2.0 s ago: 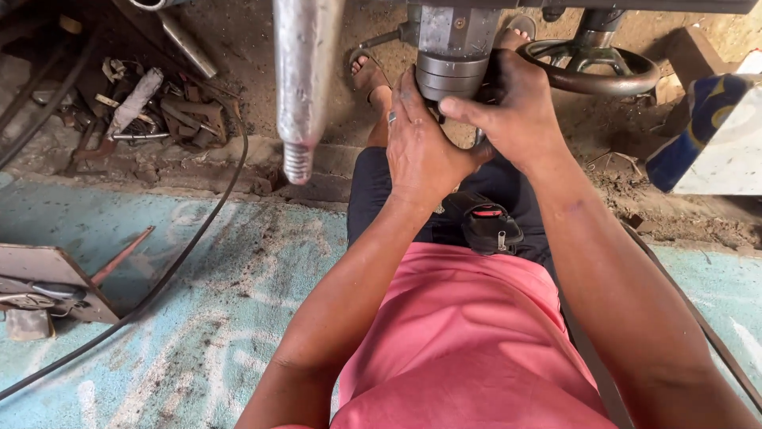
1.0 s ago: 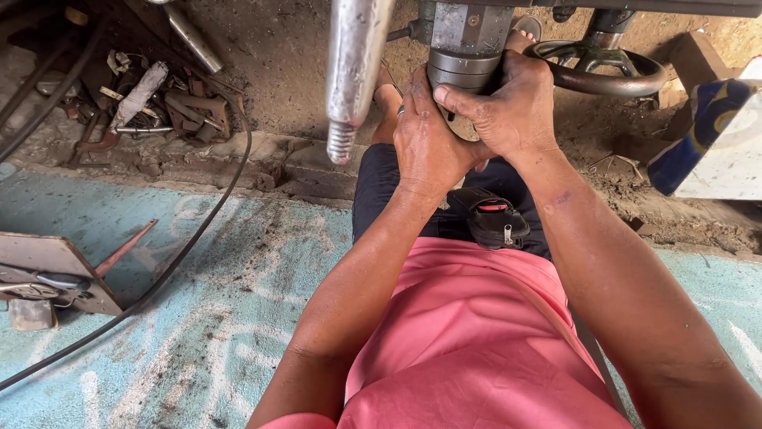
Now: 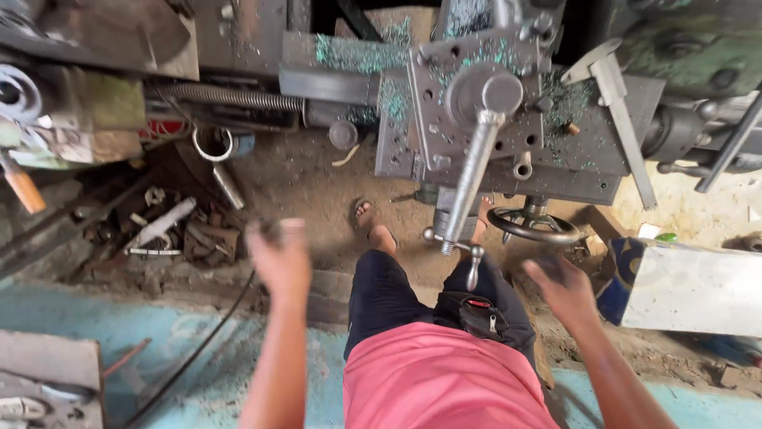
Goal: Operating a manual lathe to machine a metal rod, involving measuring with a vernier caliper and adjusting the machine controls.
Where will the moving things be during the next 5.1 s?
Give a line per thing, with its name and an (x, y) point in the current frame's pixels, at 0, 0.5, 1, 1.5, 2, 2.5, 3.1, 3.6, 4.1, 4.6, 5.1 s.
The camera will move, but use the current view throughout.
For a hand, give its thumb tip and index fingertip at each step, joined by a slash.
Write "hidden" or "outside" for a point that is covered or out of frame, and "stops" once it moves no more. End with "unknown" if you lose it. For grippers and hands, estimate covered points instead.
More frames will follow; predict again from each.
wooden-handled lever: (21, 186) outside outside (15, 184) (15, 185) (12, 191) outside stops
left hand: (296, 224)/(260, 220) outside/(0, 193) outside (23, 210)/(13, 209) outside/(27, 224) (54, 238)/(21, 235) (44, 180)/(39, 186) (118, 175)/(111, 163) (109, 167)/(103, 165) (238, 214)/(197, 214) (478, 267)/(456, 260)
right hand: (523, 263)/(536, 263) (531, 385)/(541, 421) (523, 284)/(585, 270) (534, 234)/(563, 227) (520, 230)/(559, 235) (510, 228)/(555, 233) (510, 229)/(544, 214) (495, 238)/(557, 223) (520, 259)/(586, 237) (556, 234)/(578, 211) (561, 243)/(548, 208)

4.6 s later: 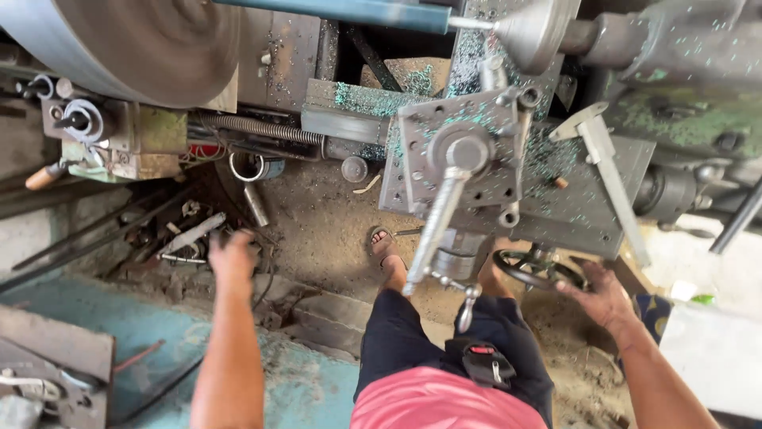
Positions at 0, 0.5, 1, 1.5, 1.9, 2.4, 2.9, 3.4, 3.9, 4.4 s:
left hand: (250, 236)/(215, 233) (475, 310)/(455, 300) (576, 282)/(497, 248) (575, 278)/(525, 251) (573, 278)/(523, 250) (572, 277)/(521, 248) (567, 276)/(512, 246) (565, 275)/(505, 245) (560, 276)/(503, 248) (558, 275)/(503, 244)
right hand: (559, 284)/(586, 263) (567, 294)/(557, 256) (565, 303)/(559, 268) (564, 300)/(561, 269) (563, 298)/(562, 268) (561, 298)/(563, 268) (560, 296)/(564, 269) stops

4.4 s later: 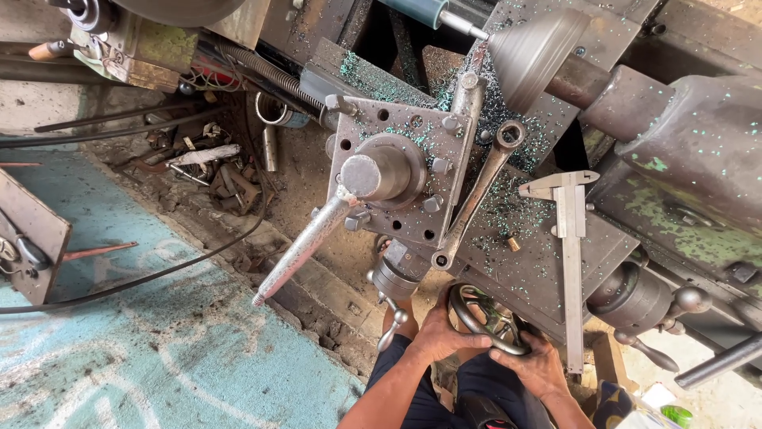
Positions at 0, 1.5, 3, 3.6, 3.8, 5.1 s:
left hand: (489, 341)/(457, 283) (481, 313)/(444, 288) (476, 310)/(467, 297) (475, 312)/(471, 305) (477, 312)/(472, 305) (468, 302)/(470, 302)
right hand: (493, 352)/(525, 333) (488, 347)/(522, 333) (482, 344)/(508, 338) (481, 339)/(521, 336) (482, 340)/(521, 335) (516, 365)/(524, 321)

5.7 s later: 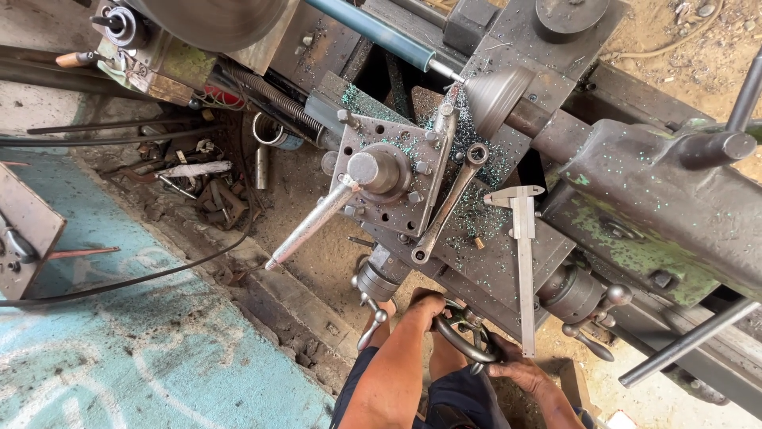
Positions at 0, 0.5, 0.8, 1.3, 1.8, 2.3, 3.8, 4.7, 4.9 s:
left hand: (440, 308)/(446, 309) (440, 304)/(441, 305) (439, 305)/(446, 302) (437, 306)/(445, 303) (441, 298)/(445, 300) (445, 296)/(449, 299) (448, 312)/(419, 295) (437, 306)/(440, 299) (435, 304)/(435, 294)
right hand: (485, 368)/(490, 333) (484, 366)/(492, 331) (480, 364)/(492, 331) (476, 362)/(492, 332) (473, 362)/(492, 334) (471, 360)/(493, 335) (460, 353)/(494, 340) (456, 347)/(492, 340) (454, 346)/(491, 341)

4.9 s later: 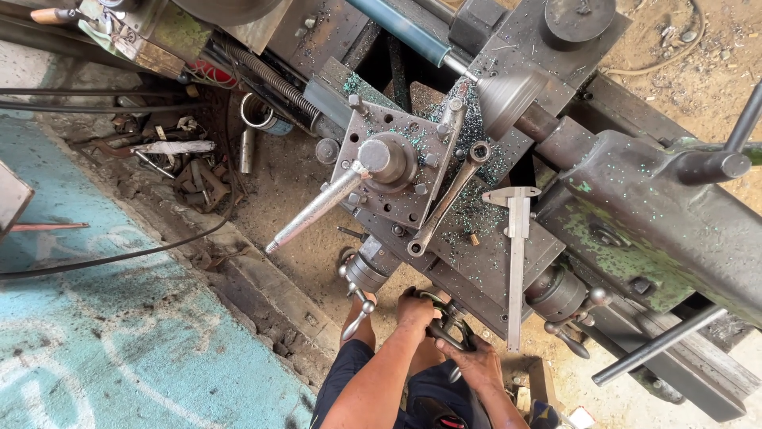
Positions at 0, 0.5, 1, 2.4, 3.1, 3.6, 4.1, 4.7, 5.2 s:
left hand: (423, 299)/(423, 289) (424, 307)/(428, 296) (424, 305)/(430, 301) (424, 302)/(427, 301) (425, 299)/(428, 300) (426, 297)/(424, 297) (436, 290)/(433, 291) (373, 292)/(371, 302) (326, 317)/(312, 321)
right hand: (440, 341)/(474, 338) (439, 340)/(475, 336) (440, 352)/(470, 334) (458, 358)/(464, 319) (454, 355)/(467, 321) (451, 354)/(464, 317) (449, 353)/(469, 325) (444, 350)/(470, 325) (441, 347)/(470, 321)

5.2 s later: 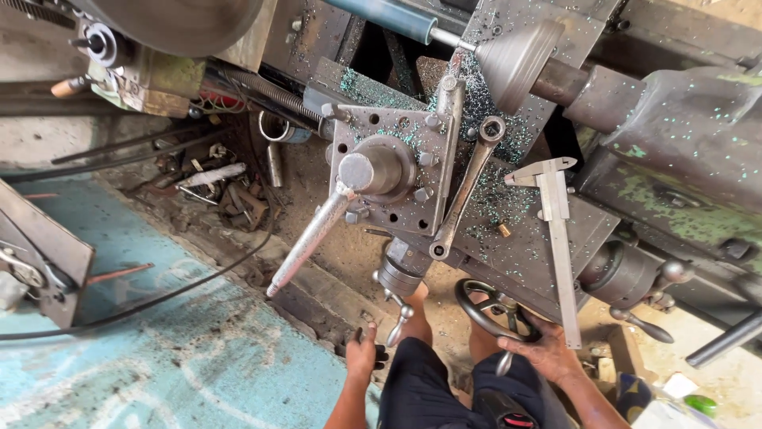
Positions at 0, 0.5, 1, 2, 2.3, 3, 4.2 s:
chrome ball crank handle: (394, 297) (394, 297) (394, 297) (394, 299) (394, 299) (399, 303) (367, 297)
spoked metal handwheel: (497, 310) (498, 311) (497, 309) (494, 310) (494, 310) (495, 315) (413, 348)
left hand: (373, 323)/(362, 327) (367, 319)/(357, 322) (368, 319)/(370, 319) (382, 321)/(396, 322) (393, 330)/(408, 326) (429, 322)/(441, 326) (371, 323)/(363, 325)
right hand: (497, 343)/(527, 308) (496, 345)/(528, 308) (497, 337)/(518, 311) (484, 332)/(527, 312) (484, 332)/(528, 314) (472, 342)/(537, 316) (400, 257)/(431, 226)

